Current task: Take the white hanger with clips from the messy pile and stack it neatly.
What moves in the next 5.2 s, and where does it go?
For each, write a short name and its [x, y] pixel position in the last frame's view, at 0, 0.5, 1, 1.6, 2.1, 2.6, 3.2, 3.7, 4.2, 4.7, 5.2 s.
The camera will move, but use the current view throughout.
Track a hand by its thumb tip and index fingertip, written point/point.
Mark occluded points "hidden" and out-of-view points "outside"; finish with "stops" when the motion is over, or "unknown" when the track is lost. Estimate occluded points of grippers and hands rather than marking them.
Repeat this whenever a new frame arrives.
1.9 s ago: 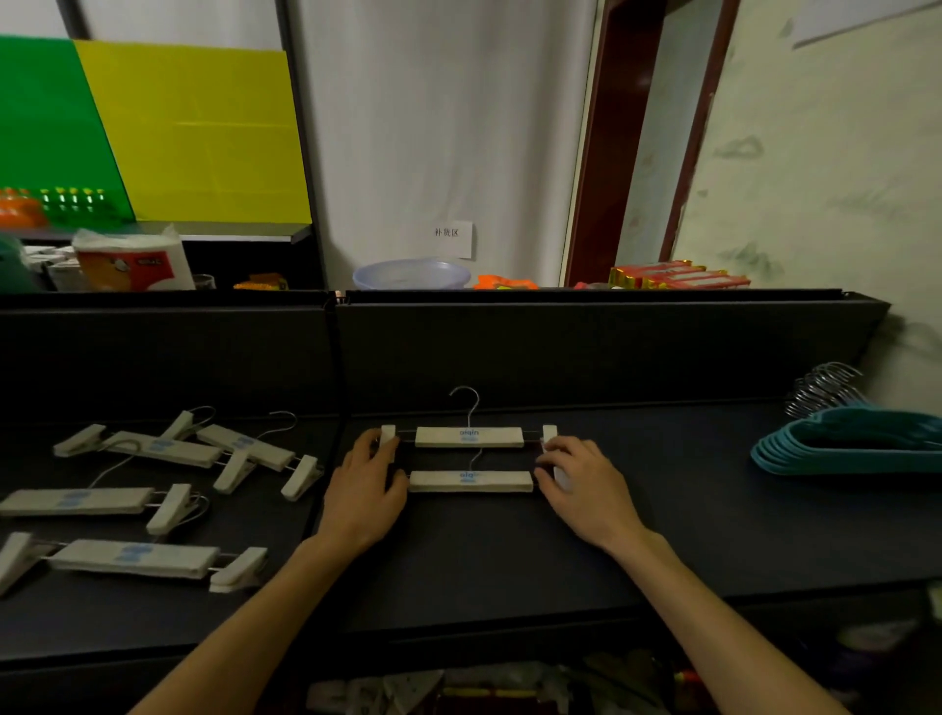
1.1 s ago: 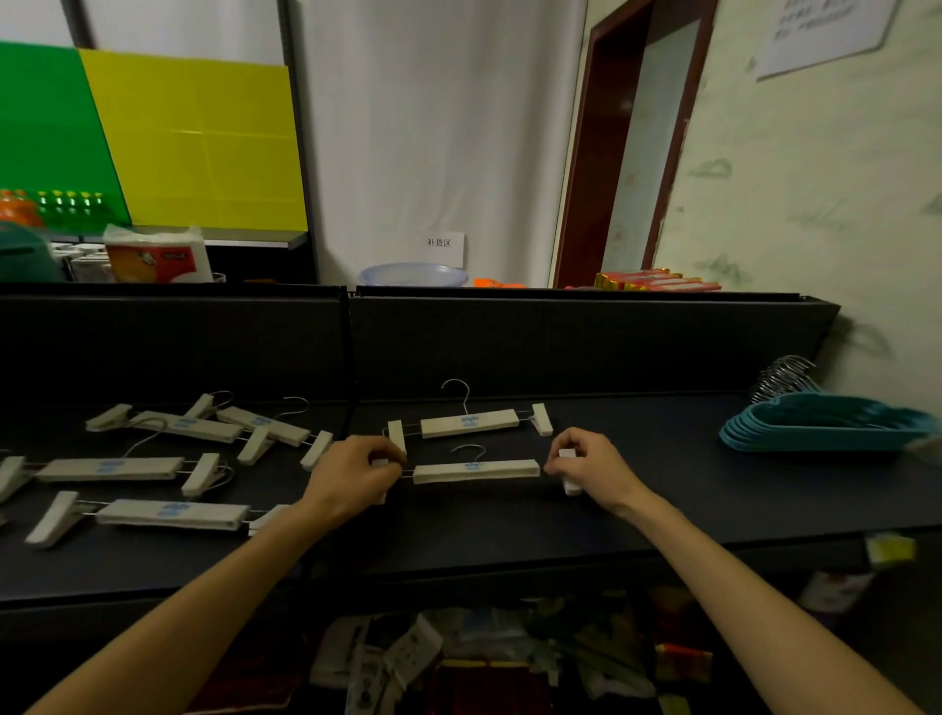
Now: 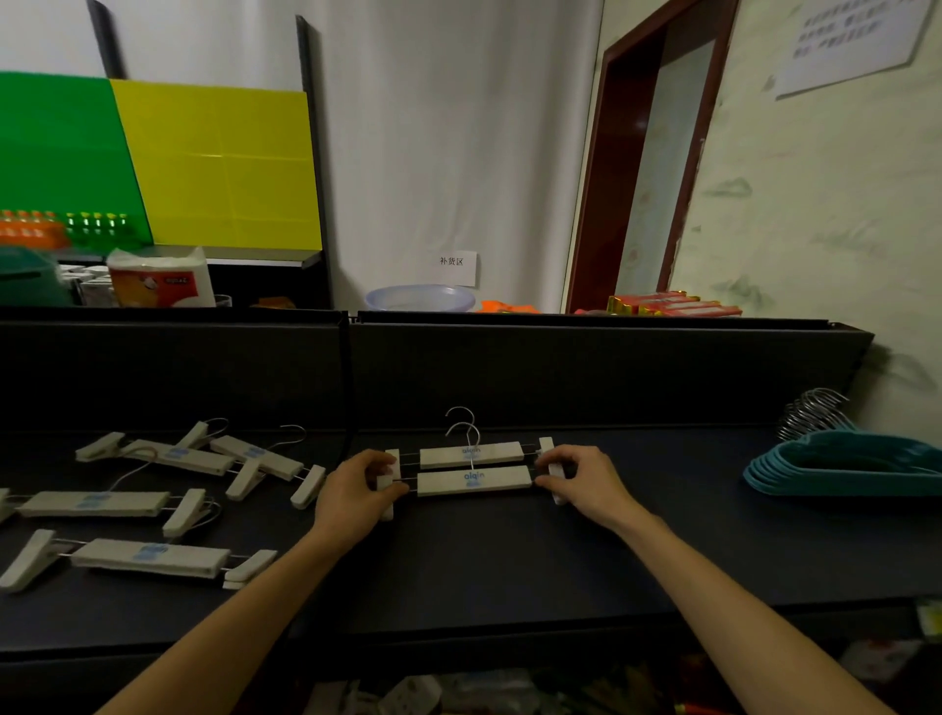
white clip hanger: [471, 456] [471, 451] [470, 435] stops
white clip hanger: [474, 479] [471, 472] [471, 460] [472, 462] [473, 461] [478, 459] [478, 455] stops
left hand: [403, 482]/[393, 455] [396, 454]/[390, 439] [404, 445]/[394, 421] [404, 437]/[390, 415] [393, 445]/[388, 431] [399, 456]/[394, 442] [401, 454]/[397, 436] [405, 452]/[397, 431] [375, 460]/[359, 424] [170, 476]/[163, 446] [145, 486]/[147, 456]
right hand: [540, 479]/[536, 459] [546, 447]/[553, 435] [540, 440]/[546, 422] [537, 439]/[546, 431] [558, 454]/[571, 437] [553, 462]/[558, 445] [551, 455]/[560, 439] [548, 448]/[562, 429] [472, 456]/[490, 416] [270, 487]/[301, 451] [272, 492]/[305, 445]

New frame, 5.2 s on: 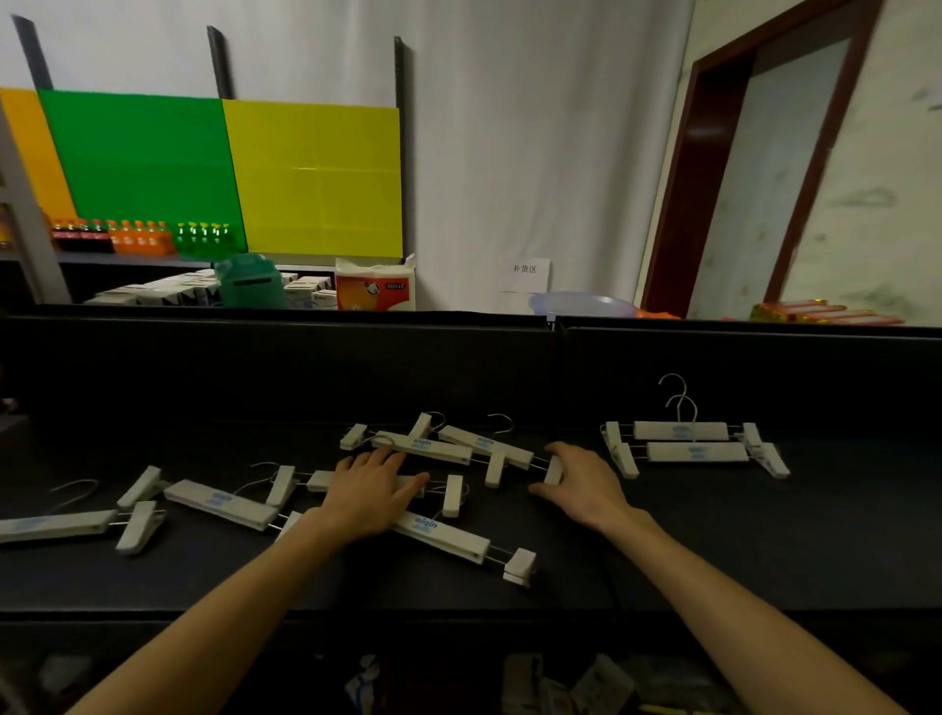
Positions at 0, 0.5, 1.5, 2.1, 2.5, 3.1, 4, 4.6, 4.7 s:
white clip hanger: [487, 447] [525, 417] [548, 426] [633, 436] [722, 458] [731, 488] [706, 472] [720, 475] [720, 475]
white clip hanger: [422, 447] [445, 443] [446, 455] [426, 453] stops
left hand: [423, 472]/[403, 446] [453, 441]/[439, 399] [473, 459]/[457, 443] [564, 429]/[545, 385] [640, 438]/[633, 427] [659, 477]/[650, 474] [639, 463]/[626, 456] [540, 455]/[505, 423] [488, 456]/[453, 427]
right hand: [533, 482]/[547, 439] [574, 465]/[590, 419] [600, 475]/[609, 431] [699, 498]/[717, 452] [815, 505]/[817, 460] [826, 502]/[816, 469] [799, 482]/[789, 460] [639, 465]/[637, 424] [587, 472]/[585, 430]

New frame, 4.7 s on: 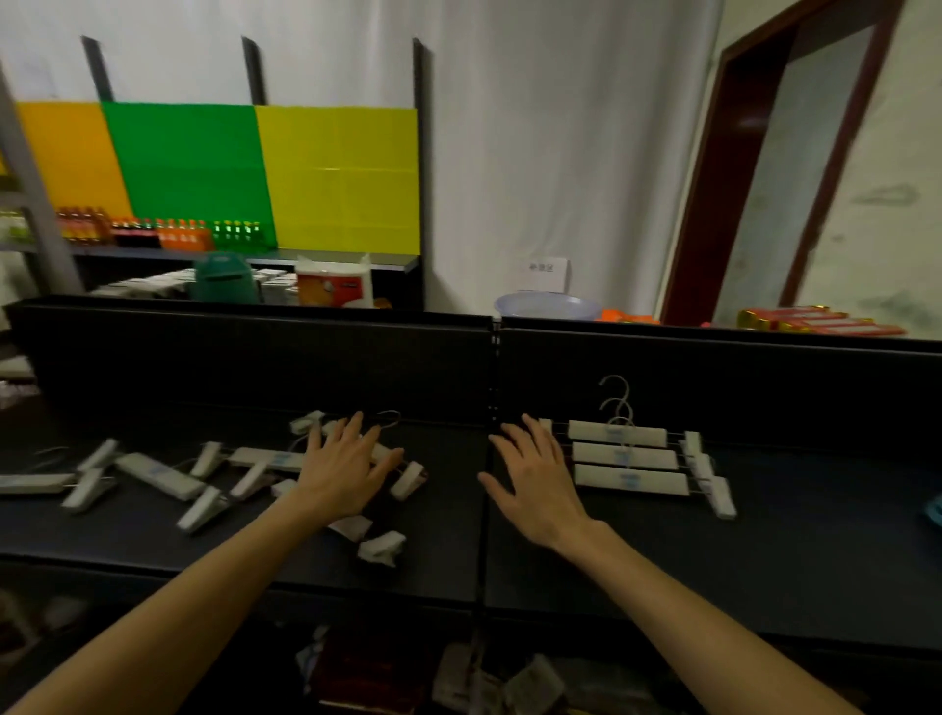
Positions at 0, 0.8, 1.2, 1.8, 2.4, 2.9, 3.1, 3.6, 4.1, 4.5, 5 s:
white clip hanger: [358, 445] [399, 423] [484, 432] [632, 470] [667, 505] [657, 517] [644, 510] [633, 506] stops
left hand: [397, 449]/[376, 420] [329, 477]/[316, 448] [423, 437]/[406, 395] [547, 451]/[550, 437] [594, 499]/[591, 505] [583, 507]/[580, 505] [568, 496]/[564, 492] [556, 495]/[546, 474] [554, 493]/[546, 480] [557, 492]/[549, 480] [579, 497]/[549, 460]
right hand: [481, 470]/[493, 429] [435, 459]/[448, 439] [544, 470]/[552, 453] [736, 498]/[734, 482] [763, 501]/[756, 495] [751, 517]/[744, 506] [740, 517]/[733, 502] [742, 512]/[734, 497] [740, 523]/[734, 500] [740, 516]/[737, 494] [730, 501]/[739, 469]

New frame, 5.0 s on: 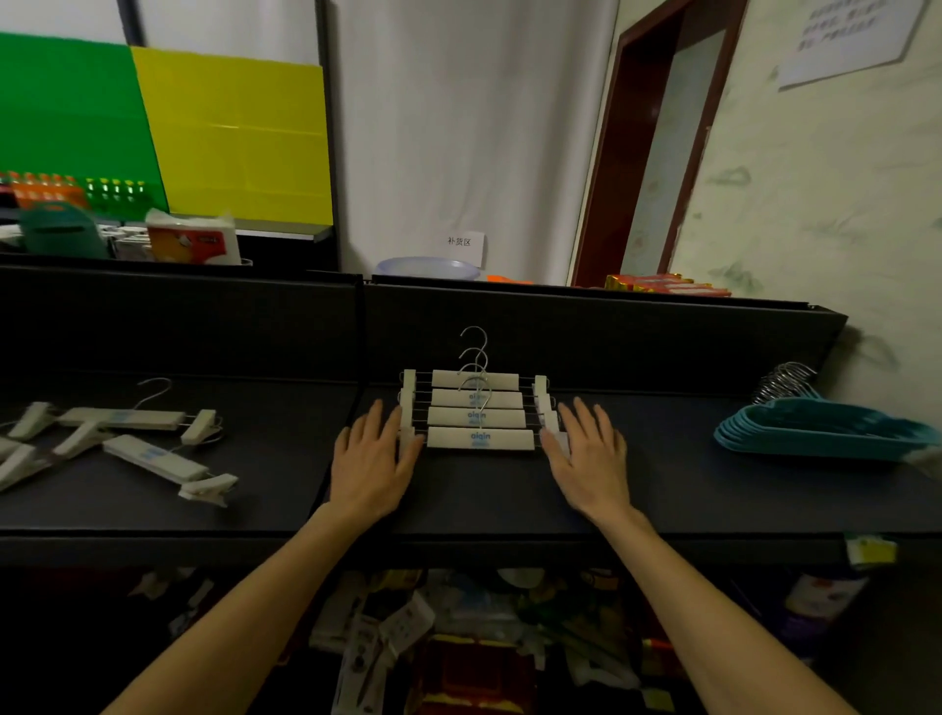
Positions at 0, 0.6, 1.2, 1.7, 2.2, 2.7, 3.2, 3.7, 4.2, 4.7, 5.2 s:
white clip hanger: [122, 419] [122, 419] [138, 370] [183, 353] [367, 407] [486, 462] stops
white clip hanger: [155, 458] [155, 458] [155, 458] [155, 458] [155, 458] [155, 458] [155, 458] [155, 458] [155, 458] [155, 458] [97, 432]
left hand: [416, 433]/[397, 403] [168, 368]/[145, 350] [94, 401]/[60, 376] [131, 345]/[132, 320] [296, 377]/[307, 374] [407, 438]/[406, 435] [413, 448]/[408, 449] [413, 455]/[408, 452] [412, 440]/[403, 418] [207, 412]/[200, 392] [76, 417]/[87, 405]
right hand: [547, 429]/[563, 404] [225, 401]/[240, 370] [191, 389]/[200, 379] [248, 384]/[264, 372] [433, 433]/[448, 423] [578, 474]/[564, 459] [574, 465]/[565, 450] [572, 464]/[564, 449] [540, 440]/[545, 412] [254, 440]/[280, 402] [77, 456]/[125, 472]

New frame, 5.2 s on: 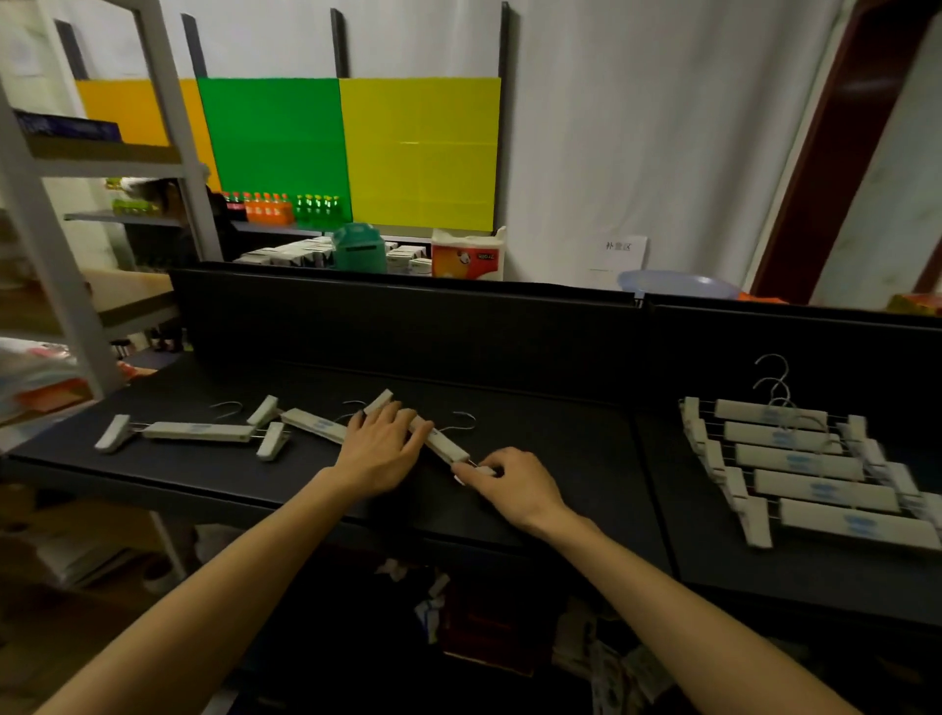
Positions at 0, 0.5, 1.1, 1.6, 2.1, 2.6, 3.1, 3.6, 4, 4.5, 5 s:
white clip hanger: [434, 439] [567, 435] [860, 490] [840, 440] [882, 537] [862, 552] [851, 544] [859, 550] stops
white clip hanger: [318, 426] [318, 426] [318, 426] [318, 426] [318, 426] [318, 426] [318, 426] [318, 426] [318, 426] [318, 426] [401, 409]
left hand: [425, 425]/[417, 412] [518, 411]/[501, 387] [775, 457]/[766, 448] [778, 425]/[758, 432] [809, 519]/[793, 528] [788, 531]/[767, 521] [784, 526]/[754, 516] [753, 488]/[710, 475] [593, 460]/[556, 427] [304, 422]/[286, 401] [379, 442]/[376, 406]
right hand: [454, 467]/[474, 483] [656, 481]/[653, 462] outside outside outside outside outside outside [716, 454]/[721, 411] [364, 457]/[394, 420] [443, 447]/[462, 423]

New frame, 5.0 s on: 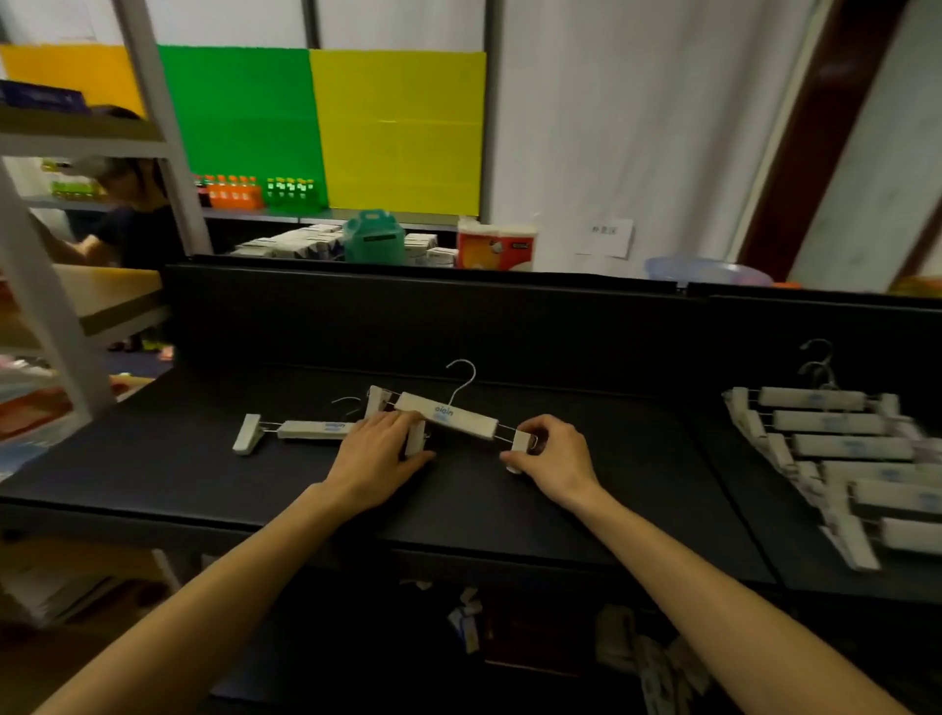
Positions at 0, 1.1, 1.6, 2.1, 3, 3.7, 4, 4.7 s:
white clip hanger: [446, 416] [886, 369] [904, 395] [906, 398] [936, 433] [903, 429] stops
white clip hanger: [324, 431] [324, 431] [324, 431] [324, 431] [324, 431] [324, 431] [324, 431] [536, 392]
left hand: [432, 455]/[422, 414] [766, 353]/[766, 348] [803, 381]/[799, 377] [796, 385]/[784, 382] [793, 432]/[783, 411] [683, 408]/[641, 381] [519, 401]/[489, 379] [519, 386]/[512, 364]
right hand: [504, 456]/[519, 429] outside [936, 405]/[930, 397] [932, 404]/[924, 399] outside [813, 377]/[805, 340] [603, 432]/[605, 398] [682, 411]/[688, 376]

